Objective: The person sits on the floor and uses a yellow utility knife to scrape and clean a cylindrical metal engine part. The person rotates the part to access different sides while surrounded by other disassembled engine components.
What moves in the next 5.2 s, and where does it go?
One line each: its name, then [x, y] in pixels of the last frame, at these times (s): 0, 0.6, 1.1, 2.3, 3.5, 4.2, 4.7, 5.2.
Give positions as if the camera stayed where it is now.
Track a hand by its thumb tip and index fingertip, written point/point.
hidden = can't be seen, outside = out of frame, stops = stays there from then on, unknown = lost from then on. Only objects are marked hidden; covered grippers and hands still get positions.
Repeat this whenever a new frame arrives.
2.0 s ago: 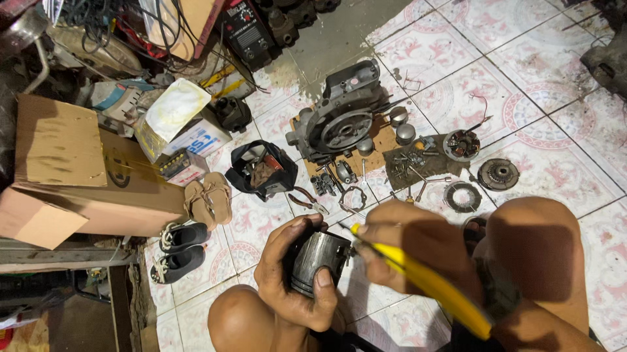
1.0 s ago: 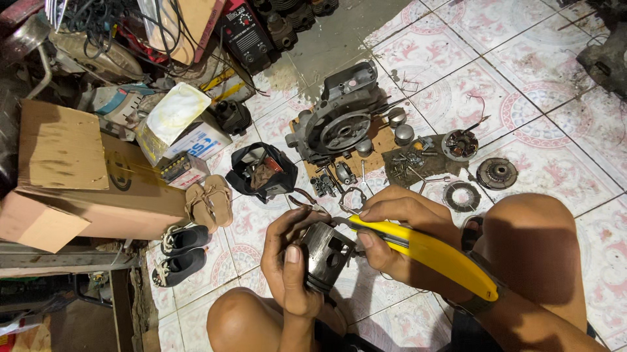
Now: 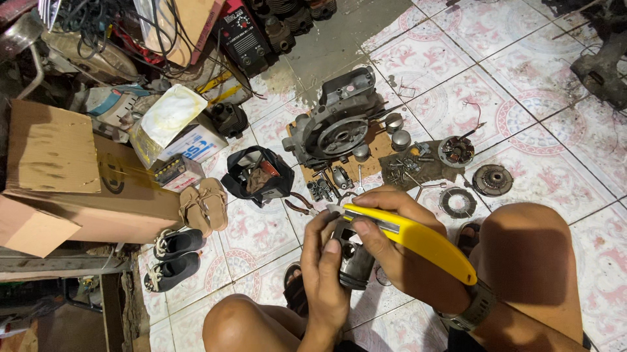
cylindrical metal piston: [352, 256] [327, 263] [322, 264] [317, 268] stops
yellow utility knife: [411, 236] [422, 239] [420, 252] [420, 266] [423, 266] [425, 264] [431, 255] [414, 274]
left hand: [333, 243]/[336, 215] [311, 256]/[317, 224] [310, 257]/[315, 226] [307, 263]/[309, 230] [305, 263]/[312, 231] [303, 262]/[313, 231] [303, 263]/[312, 230] [303, 265]/[304, 232]
right hand: [362, 225]/[360, 204] [361, 238]/[359, 224] [355, 247]/[353, 233] [355, 262]/[350, 241] [356, 261]/[353, 241] [356, 261]/[351, 243] [366, 253]/[361, 238] [354, 262]/[352, 240]

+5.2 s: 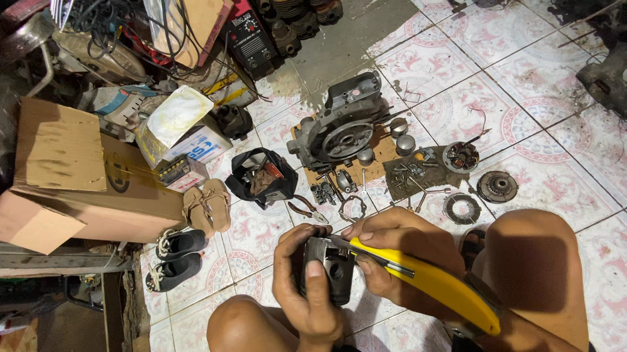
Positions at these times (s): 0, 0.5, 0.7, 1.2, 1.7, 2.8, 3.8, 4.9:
yellow utility knife: [425, 278] [409, 293] [416, 287] [412, 292] [414, 289] [427, 275] [426, 280] [432, 270]

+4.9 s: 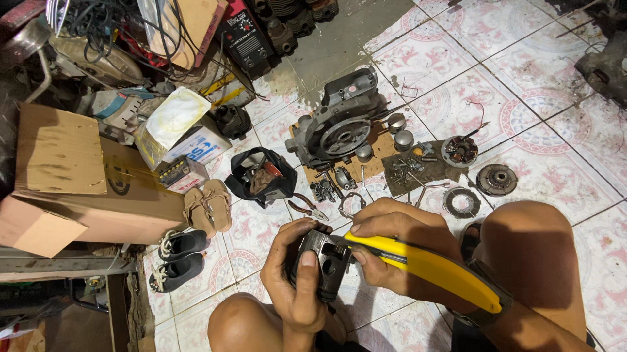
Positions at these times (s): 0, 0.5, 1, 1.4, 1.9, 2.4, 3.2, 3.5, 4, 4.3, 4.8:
yellow utility knife: [423, 264] [427, 264] [424, 262] [416, 276] [407, 285] [408, 288] [408, 283] stops
right hand: [357, 258]/[355, 233] [358, 259]/[355, 236] [357, 258]/[355, 232] [353, 262]/[354, 235] [349, 260]/[351, 238] [351, 264]/[354, 240] [351, 261]/[352, 239] [347, 262]/[352, 239] [347, 264]/[351, 237] [352, 264]/[355, 232] [346, 265]/[352, 238]

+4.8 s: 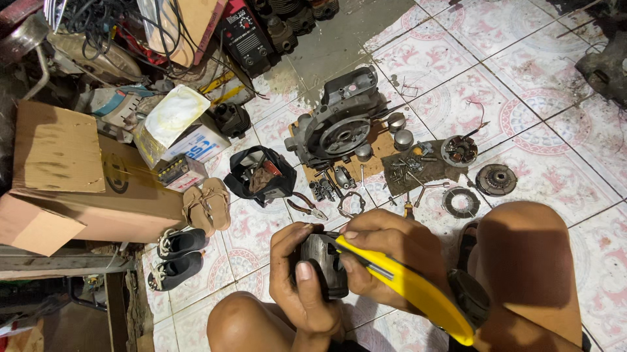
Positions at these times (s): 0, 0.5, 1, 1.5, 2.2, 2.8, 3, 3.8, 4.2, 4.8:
yellow utility knife: [406, 283] [413, 279] [411, 277] [412, 285] [417, 277] [416, 277] [415, 280] [413, 284] [411, 287] [414, 290]
left hand: [302, 268]/[312, 232] [286, 280]/[311, 233] [273, 276]/[311, 232] [276, 275]/[312, 233] [286, 276]/[319, 231] [291, 275]/[320, 232] [284, 271]/[320, 232] stops
right hand: [345, 266]/[352, 238] [348, 268]/[349, 243] [348, 261]/[351, 242] [347, 281]/[348, 260] [350, 262]/[351, 243] [347, 268]/[351, 250] [346, 270]/[352, 254] [347, 273]/[354, 259] [344, 277]/[348, 260] [347, 288]/[350, 270]

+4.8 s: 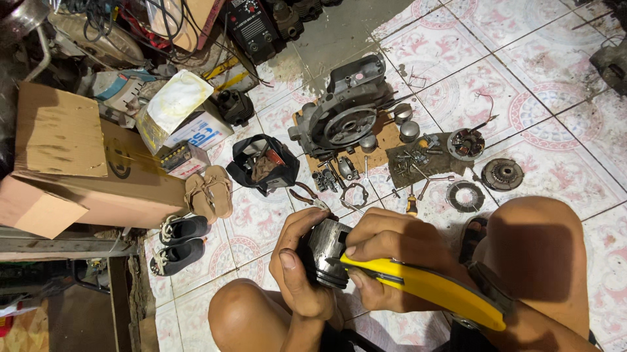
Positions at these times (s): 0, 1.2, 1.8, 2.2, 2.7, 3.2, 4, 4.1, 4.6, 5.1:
yellow utility knife: [421, 282] [416, 293] [419, 289] [418, 287] [420, 283] [421, 282] [418, 286] [419, 286] [417, 289] [418, 294]
left hand: [286, 257]/[326, 220] [277, 256]/[324, 221] [277, 253]/[325, 221] [279, 252]/[326, 221] [279, 252]/[327, 219] [280, 249]/[328, 219] [280, 249]/[327, 219] [279, 250]/[328, 218] [280, 263]/[326, 218] [283, 286]/[303, 218]
right hand: [352, 277]/[356, 259] [346, 290]/[346, 271] [348, 287]/[352, 266] [348, 286]/[351, 266] [350, 279]/[350, 263] [351, 281]/[353, 265] [349, 286]/[350, 265] [349, 285]/[349, 266] [347, 281]/[350, 264] [349, 288]/[350, 265]

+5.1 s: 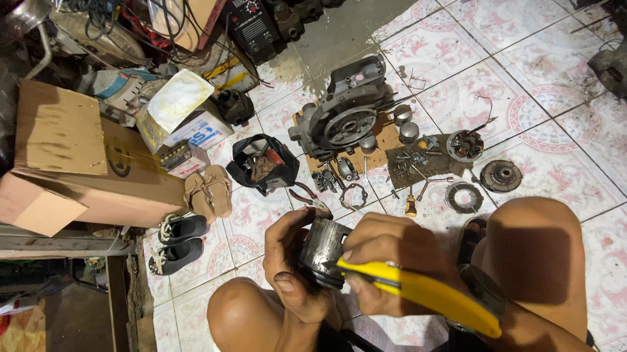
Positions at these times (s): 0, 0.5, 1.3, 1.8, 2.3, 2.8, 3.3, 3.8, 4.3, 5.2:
cylindrical metal piston: [324, 253] [323, 254] [332, 257] [335, 259] [331, 257] [331, 259] [330, 257] [335, 258] stops
yellow utility knife: [418, 288] [424, 286] [423, 294] [427, 297] [428, 287] [431, 278] [434, 275] [439, 267] [440, 274] [439, 274]
left hand: [284, 280]/[304, 214] [291, 296]/[303, 220] [311, 309]/[311, 227] [320, 309]/[315, 233] [300, 297]/[307, 229] [304, 296]/[307, 230] [305, 292]/[307, 230] [321, 295]/[312, 235] [316, 293]/[307, 239] [320, 291]/[311, 236]
right hand: [350, 282]/[350, 260] [351, 279]/[352, 261] [348, 285]/[350, 263] [351, 286]/[354, 267] [355, 274]/[358, 260] [361, 271]/[365, 253] [359, 256]/[362, 243] [363, 250]/[366, 235] [367, 254]/[368, 237] [368, 253]/[369, 235]

